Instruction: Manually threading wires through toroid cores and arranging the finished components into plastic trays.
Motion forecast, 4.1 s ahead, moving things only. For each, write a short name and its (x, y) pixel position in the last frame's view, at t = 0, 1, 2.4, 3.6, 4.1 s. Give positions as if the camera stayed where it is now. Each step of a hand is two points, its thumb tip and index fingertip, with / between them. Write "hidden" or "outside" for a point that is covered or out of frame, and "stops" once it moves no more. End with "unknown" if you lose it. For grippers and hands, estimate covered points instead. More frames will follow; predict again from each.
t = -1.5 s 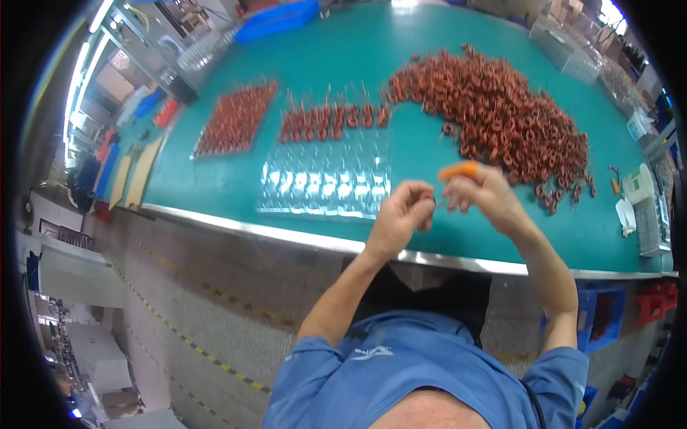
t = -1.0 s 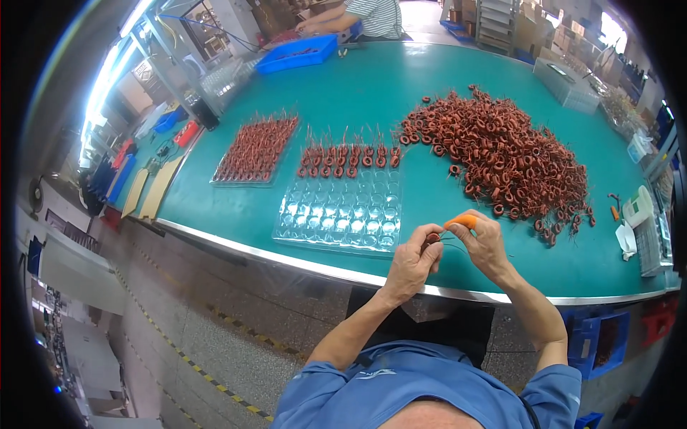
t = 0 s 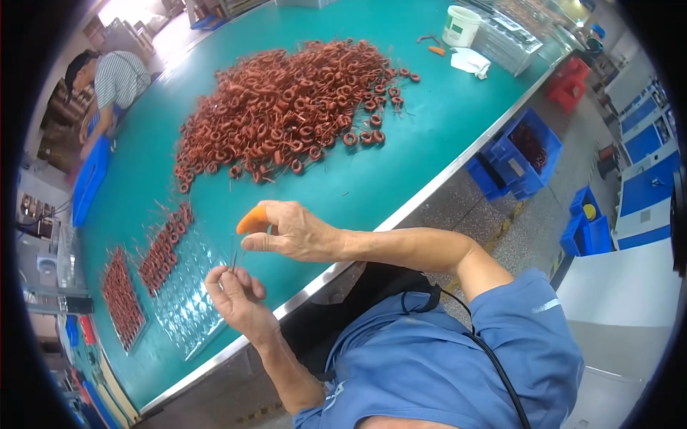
copper-wound toroid coil: (230, 275) (274, 265) (276, 271) stops
left hand: (224, 273)/(228, 266) (271, 265)/(278, 254) (286, 264)/(274, 248) (272, 277)/(268, 259) (271, 275)/(279, 264)
right hand: (246, 247)/(250, 238) (269, 225)/(277, 232) (279, 262)/(283, 261) (274, 259)/(259, 248) (268, 239)/(265, 248)

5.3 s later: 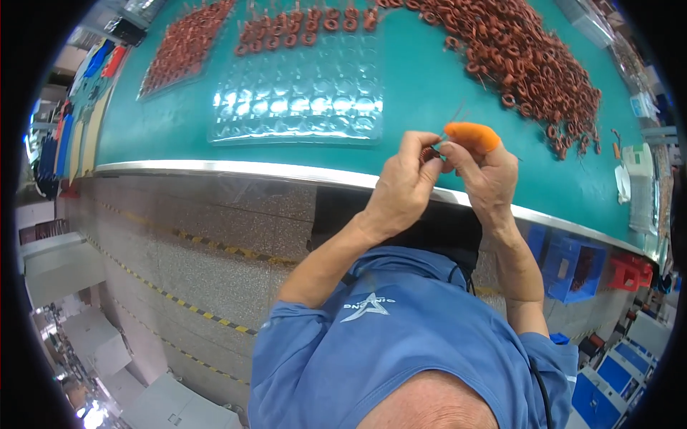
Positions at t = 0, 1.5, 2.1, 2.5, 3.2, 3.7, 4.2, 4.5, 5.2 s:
copper-wound toroid coil: hidden hidden (415, 108) (424, 127) (425, 125) (401, 119) (413, 130) (410, 129) (426, 143)
left hand: (438, 160)/(435, 142) (427, 146)/(427, 134) (408, 103)/(414, 93) (436, 135)/(437, 118) (433, 129)/(431, 110) (411, 114)/(414, 113) (427, 137)/(425, 119) (424, 130)/(429, 131) (434, 142)/(443, 141)
right hand: (446, 146)/(450, 129) (472, 49)/(458, 39) (442, 95)/(432, 86) (445, 107)/(430, 108) (460, 122)/(460, 116) (460, 109)/(446, 98) (462, 122)/(443, 128) (458, 118)/(442, 124) (479, 121)/(465, 116)

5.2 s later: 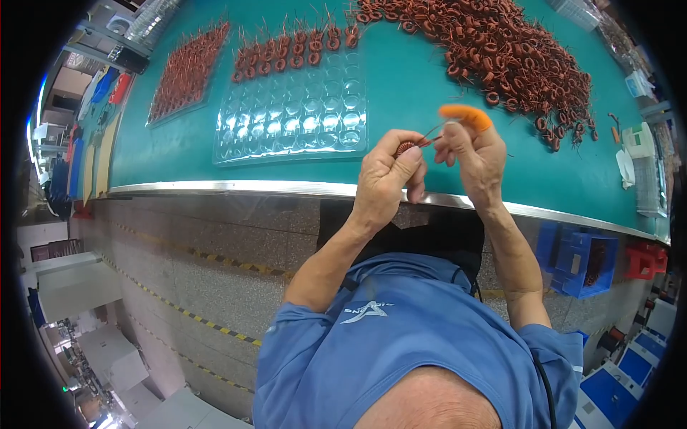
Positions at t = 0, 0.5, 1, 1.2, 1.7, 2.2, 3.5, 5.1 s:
copper-wound toroid coil: (407, 149) (418, 155) (416, 159) (414, 161) (412, 162) (410, 169) (406, 168) hidden
left hand: (414, 147)/(424, 146) (421, 166)/(424, 142) (412, 183)/(419, 170) (423, 171)/(419, 152) (419, 159)/(426, 153) (416, 163)/(428, 165) (417, 166)/(418, 159) (434, 172)/(433, 156)
right hand: (455, 122)/(443, 119) (440, 138)/(431, 151) (431, 160)/(429, 171) (438, 153)/(433, 163) (435, 150)/(426, 135) (459, 137)/(435, 143) (458, 151)/(450, 146) (474, 61)/(467, 44)

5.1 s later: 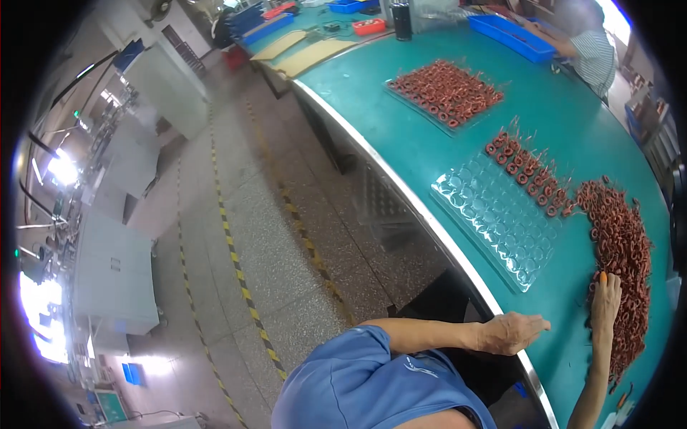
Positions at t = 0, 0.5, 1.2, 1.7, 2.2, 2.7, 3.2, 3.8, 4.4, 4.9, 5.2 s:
copper-wound toroid coil: hidden hidden (568, 331) (553, 332) (558, 336) (562, 329) (552, 322) (548, 312) (542, 312) (544, 321) (540, 322)
left hand: (535, 336)/(545, 327) (531, 322)/(539, 315) (566, 312)/(569, 325) (554, 337)/(559, 335) (562, 345)/(566, 334) (565, 330)/(566, 329) (559, 322)/(557, 326) (553, 311)/(554, 315) (546, 322)/(554, 311) (543, 335)/(551, 322) (542, 332)/(547, 324)
right hand: (602, 284)/(609, 269) (628, 280)/(629, 268) (589, 323)/(589, 306) (582, 334)/(582, 320) (576, 330)/(566, 326) (572, 339)/(582, 334) (574, 325)/(569, 320) (560, 323)/(566, 321) (568, 332)/(566, 317) (554, 337)/(551, 339) (566, 327)/(556, 327)

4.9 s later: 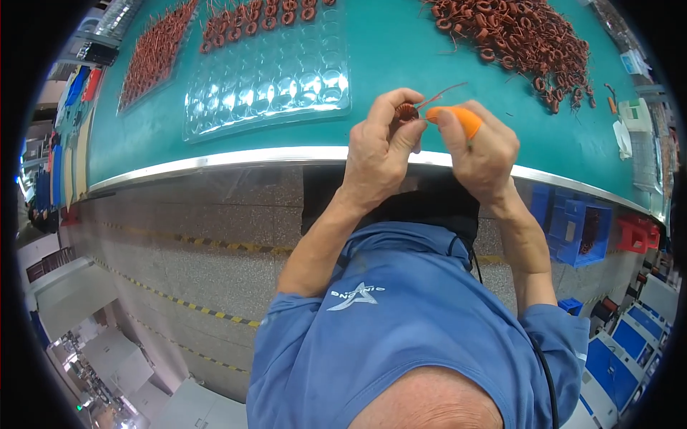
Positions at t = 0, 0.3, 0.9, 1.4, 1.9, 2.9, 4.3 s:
copper-wound toroid coil: (406, 112) (403, 115) (412, 122) hidden hidden (417, 115) (396, 47)
left hand: (422, 125)/(418, 102) (416, 124)/(416, 109) (425, 130)/(424, 123) (444, 113)/(436, 101) (455, 148)/(449, 127) (414, 114)/(423, 109) (412, 106)/(404, 88)
right hand: (437, 115)/(440, 119) (443, 91)/(436, 100) (449, 114)/(442, 110) (462, 101)/(448, 107) (470, 119)/(464, 131) (435, 115)/(428, 109) (418, 39)/(414, 27)

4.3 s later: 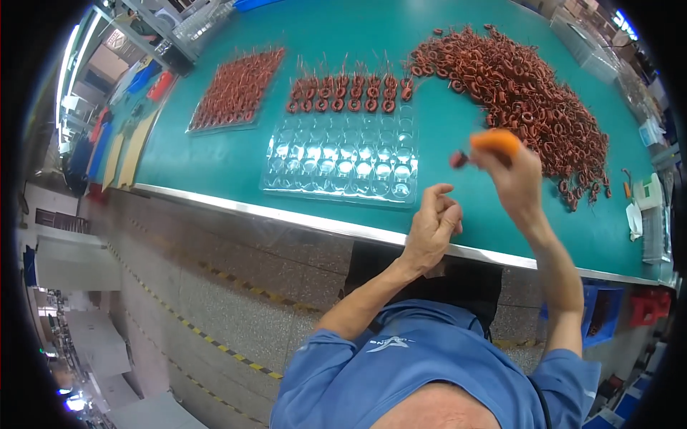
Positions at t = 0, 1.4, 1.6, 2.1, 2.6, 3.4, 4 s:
copper-wound toroid coil: hidden hidden hidden (524, 133) (458, 200) (464, 208) (474, 206)
left hand: (462, 210)/(457, 192) (462, 211)/(464, 206) (463, 212)/(465, 209) (458, 214)/(460, 207) (464, 204)/(465, 186) (467, 202)/(471, 207) (476, 196)/(479, 201)
right hand: (476, 156)/(474, 144) (516, 126)/(514, 120) (534, 115)/(530, 109) (535, 132)/(535, 127) (479, 202)/(475, 187) outside unknown

